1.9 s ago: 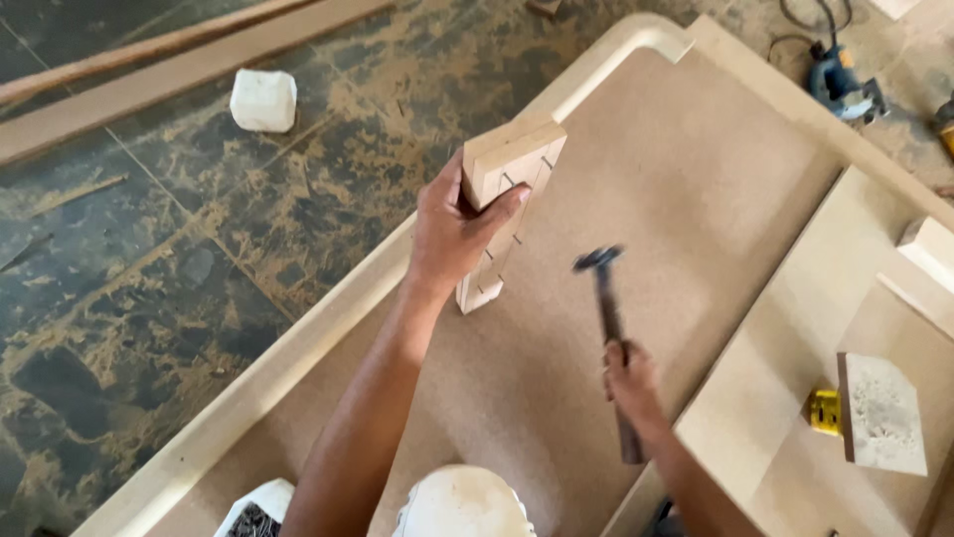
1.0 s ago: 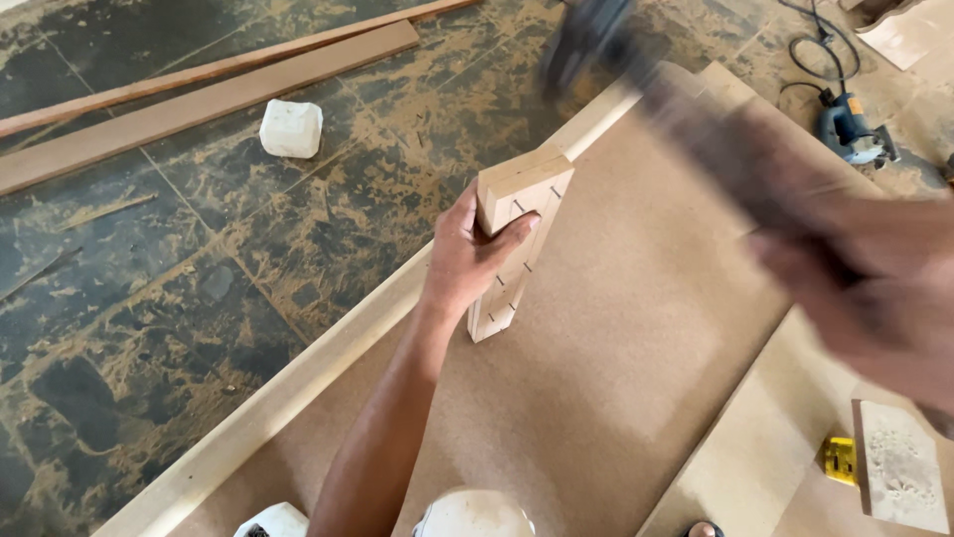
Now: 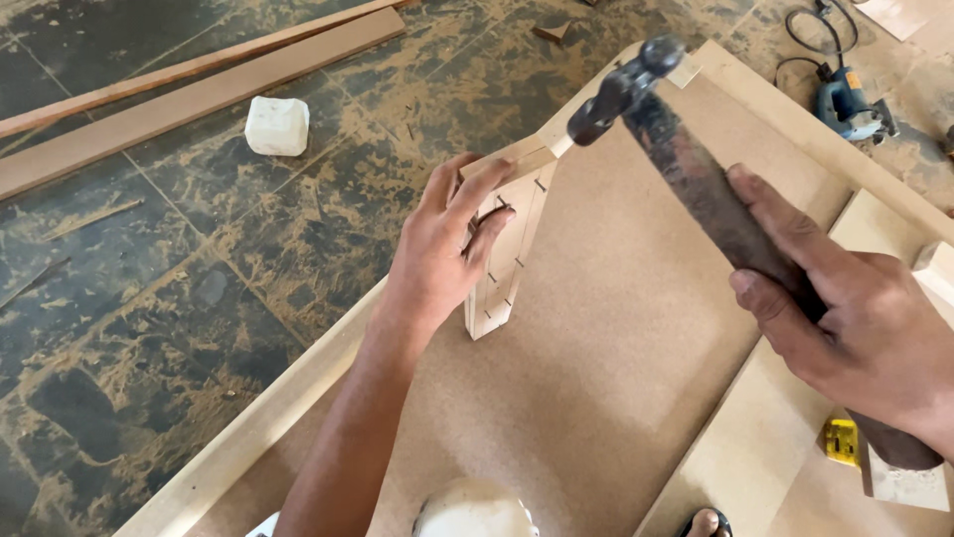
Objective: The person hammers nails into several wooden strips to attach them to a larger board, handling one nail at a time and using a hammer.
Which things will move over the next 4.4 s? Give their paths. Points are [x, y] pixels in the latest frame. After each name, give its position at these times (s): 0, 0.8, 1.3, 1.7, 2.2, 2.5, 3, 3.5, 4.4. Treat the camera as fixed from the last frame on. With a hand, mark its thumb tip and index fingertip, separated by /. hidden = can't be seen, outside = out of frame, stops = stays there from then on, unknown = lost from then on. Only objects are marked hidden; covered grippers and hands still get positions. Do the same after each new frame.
ball-peen hammer: [730, 221] [783, 172] [694, 243] [649, 366] [652, 368] [654, 369] [654, 369] [649, 363] [747, 347]
stacked wooden strips with nails: [508, 242] [508, 246] [521, 252] [451, 253] [479, 358] [493, 355] [490, 355] [494, 353] [584, 300]
left hand: [516, 215]/[509, 162] [512, 224]/[487, 181] [520, 234]/[530, 175] [390, 209]/[371, 178] [375, 384]/[356, 376] [381, 389]/[367, 384] [384, 390]/[357, 392] [579, 372]/[569, 317] [612, 335]/[590, 247]
right hand: [732, 284]/[746, 177] [688, 279]/[677, 165] [681, 293]/[735, 219] [641, 391]/[671, 364] [603, 341]/[622, 313] [607, 340]/[623, 311] [604, 336]/[620, 312] [640, 356]/[662, 332] [765, 389]/[775, 308]

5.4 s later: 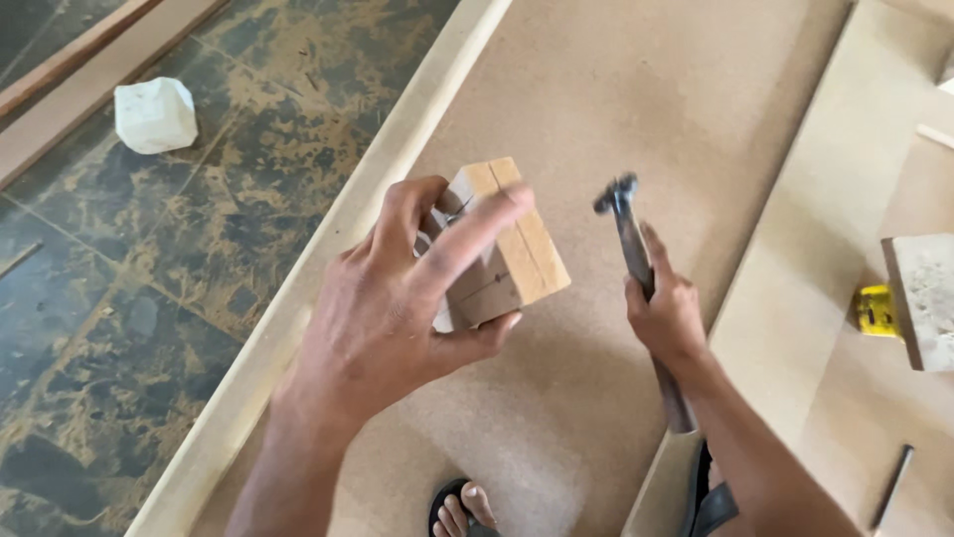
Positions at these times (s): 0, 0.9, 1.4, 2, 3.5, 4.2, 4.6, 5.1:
ball-peen hammer: [644, 283] [636, 293] [669, 281] [671, 244] [664, 222] [630, 214] [634, 212] [645, 209]
stacked wooden strips with nails: [470, 268] [492, 255] [458, 267] stops
left hand: [507, 333]/[509, 204] [615, 233]/[608, 110] [566, 236]/[555, 182] [556, 248]/[556, 217] [544, 285]/[544, 261] [549, 284]/[545, 268] [546, 279]/[544, 261] [543, 277]/[542, 265]
right hand: [632, 281]/[649, 220] [623, 315]/[657, 275] [650, 299]/[684, 277] [658, 270]/[666, 255] [651, 240]/[652, 238] [625, 243]/[638, 242] [628, 243]/[638, 238] [636, 242]/[645, 236]

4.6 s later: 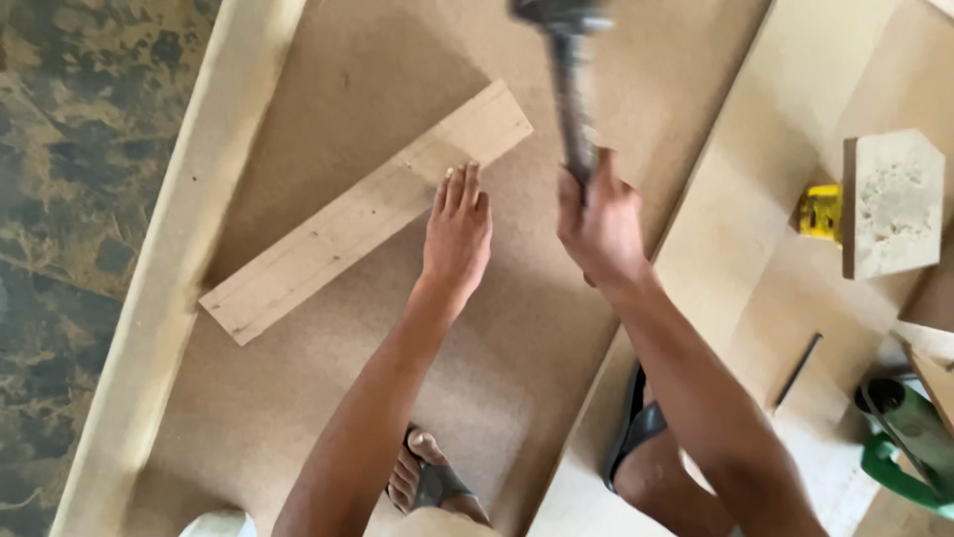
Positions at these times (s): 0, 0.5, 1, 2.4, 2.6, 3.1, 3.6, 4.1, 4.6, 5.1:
ball-peen hammer: [577, 131] [589, 127] [584, 162] [487, 274] [457, 276] [412, 277] [413, 270] [446, 279] [419, 251] [427, 270]
stacked wooden strips with nails: [368, 212] [367, 211] [359, 226] [397, 188] [390, 186] [395, 182] [387, 187] [395, 187] [396, 188] [411, 182]
left hand: [479, 215]/[475, 192] [475, 214]/[473, 198] [434, 245]/[418, 187] [353, 254]/[287, 194] [350, 252]/[286, 194] [352, 249]/[292, 195] [346, 252]/[288, 198] [351, 255]/[292, 198] [347, 252]/[288, 196] [368, 241]/[292, 195]
right hand: [570, 180]/[581, 170] [578, 180]/[589, 168] [569, 198]/[577, 199] [482, 307]/[490, 303] [454, 308]/[464, 292] [425, 320]/[433, 294] [426, 322]/[439, 303] [432, 324]/[445, 307] [426, 293]/[439, 282] [432, 313]/[443, 300]

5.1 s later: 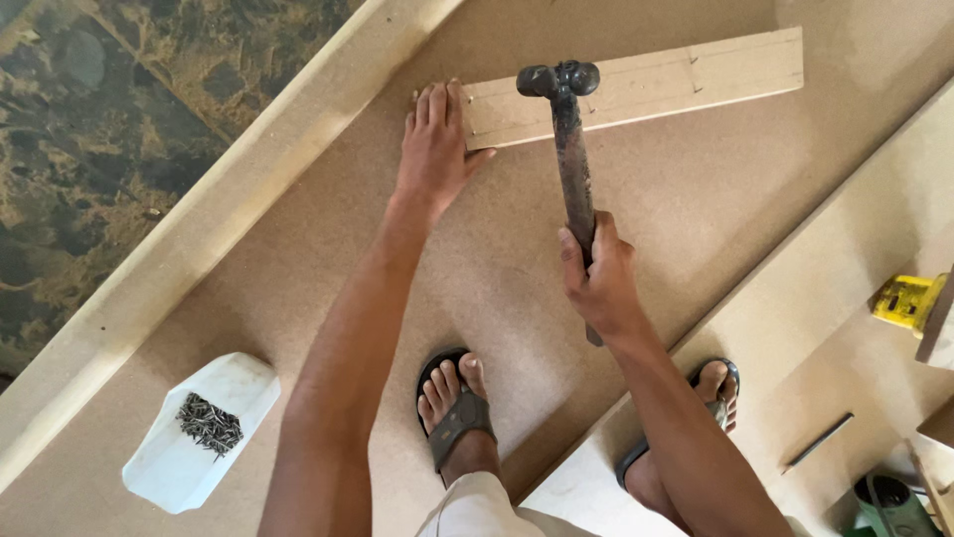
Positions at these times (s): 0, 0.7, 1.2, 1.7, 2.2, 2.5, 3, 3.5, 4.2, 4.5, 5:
ball-peen hammer: [575, 191] [531, 184] [538, 172] [538, 178] [535, 174] [611, 170] [551, 169] [605, 206] [661, 216] [666, 222] [656, 231]
left hand: [494, 158]/[450, 82] [457, 220]/[442, 181] [460, 219]/[446, 178] [462, 225]/[445, 185] [461, 231]/[444, 188] [461, 224]/[444, 186] [457, 213]/[433, 171] [469, 150]/[437, 65] [566, 141]/[550, 56] [573, 130]/[538, 51] [543, 132]/[540, 54]
right hand: [564, 233]/[574, 227] [533, 227]/[548, 222] [541, 218]/[555, 210] [542, 225]/[559, 214] [543, 221]/[559, 210] [573, 227]/[595, 213] [544, 212]/[556, 211] [581, 242]/[589, 255] [626, 247]/[628, 255] [632, 254]/[634, 263] [626, 262]/[627, 266]

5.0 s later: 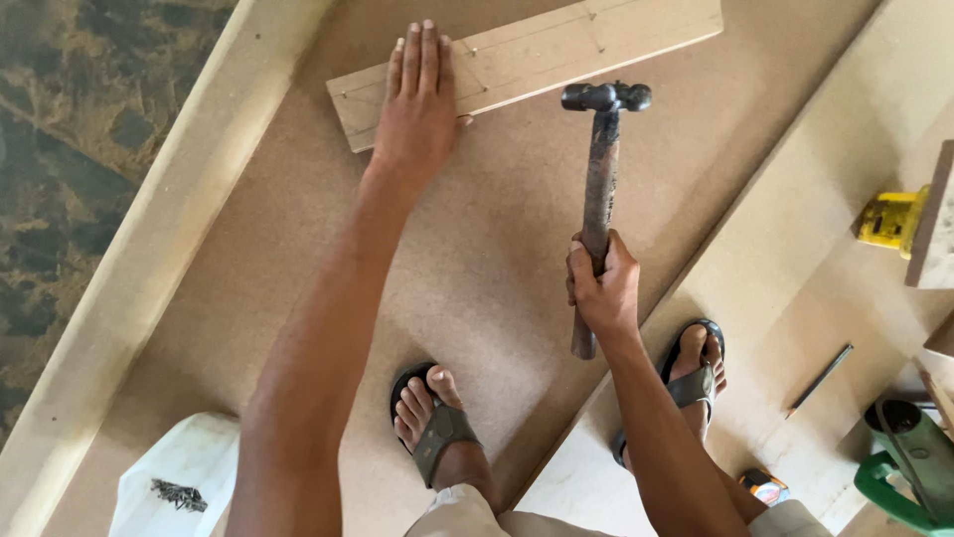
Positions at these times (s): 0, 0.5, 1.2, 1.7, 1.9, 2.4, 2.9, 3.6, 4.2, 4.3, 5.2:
ball-peen hammer: [599, 206] [612, 233] [606, 232] [613, 233] [576, 232] [478, 144] [491, 150] [416, 157] [462, 130] [483, 177] [456, 145]
stacked wooden strips with nails: [528, 58] [520, 64] [512, 70] [505, 80] [517, 79] stops
left hand: [468, 118]/[440, 35] [594, 92]/[578, 2] [579, 81]/[567, 2] [530, 141]/[526, 90] [439, 200]/[422, 158] [390, 197]/[354, 144] [394, 202]/[361, 153] [390, 200]/[361, 146] [384, 206]/[361, 154] [388, 201]/[361, 149] [380, 209]/[350, 159]
right hand: [574, 245]/[576, 248] [575, 249]/[577, 260] [573, 247]/[573, 260] [608, 243]/[586, 241] [555, 263]/[551, 257] [453, 221]/[462, 199] [452, 219]/[460, 208] [435, 198]/[443, 181] [449, 209]/[459, 194] [443, 207]/[445, 200] [459, 198]/[475, 191]

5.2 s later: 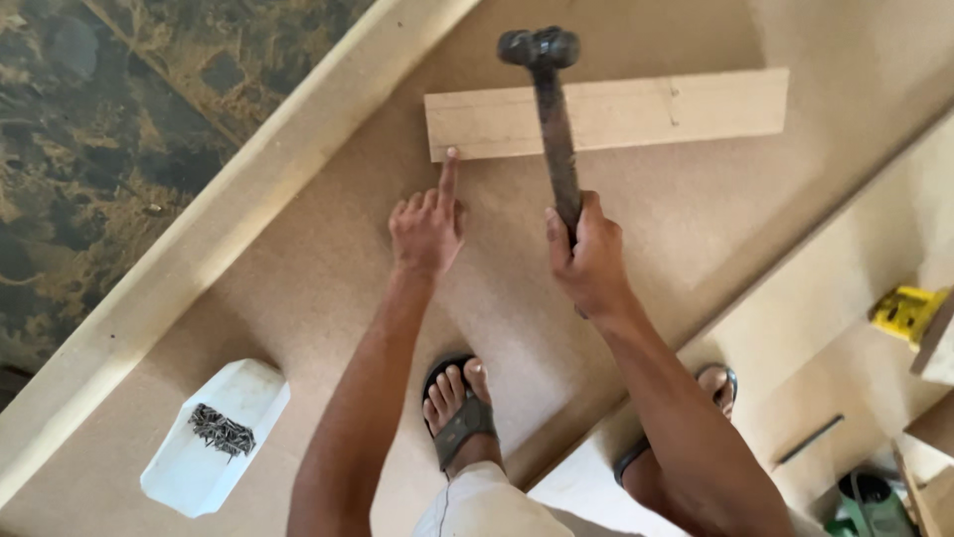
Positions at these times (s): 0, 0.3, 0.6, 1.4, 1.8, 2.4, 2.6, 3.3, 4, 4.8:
ball-peen hammer: [560, 164] [634, 192] [731, 202] [737, 219] [743, 234] [662, 196] [727, 234] [689, 200] [742, 313] [750, 288]
left hand: [455, 203]/[448, 153] [387, 226]/[380, 182] [466, 223]/[463, 184] [570, 256]/[568, 232] [553, 264]/[543, 263] [563, 256]/[555, 245] [559, 264]/[549, 257] stops
right hand: [551, 213]/[565, 209] [609, 235]/[620, 243] [694, 239]/[701, 247] [672, 240]/[685, 228] [667, 246]/[675, 244] [646, 217]/[659, 217] [639, 235]/[645, 236] [653, 245]/[667, 241] [670, 293]/[679, 286] [661, 299]/[653, 302]

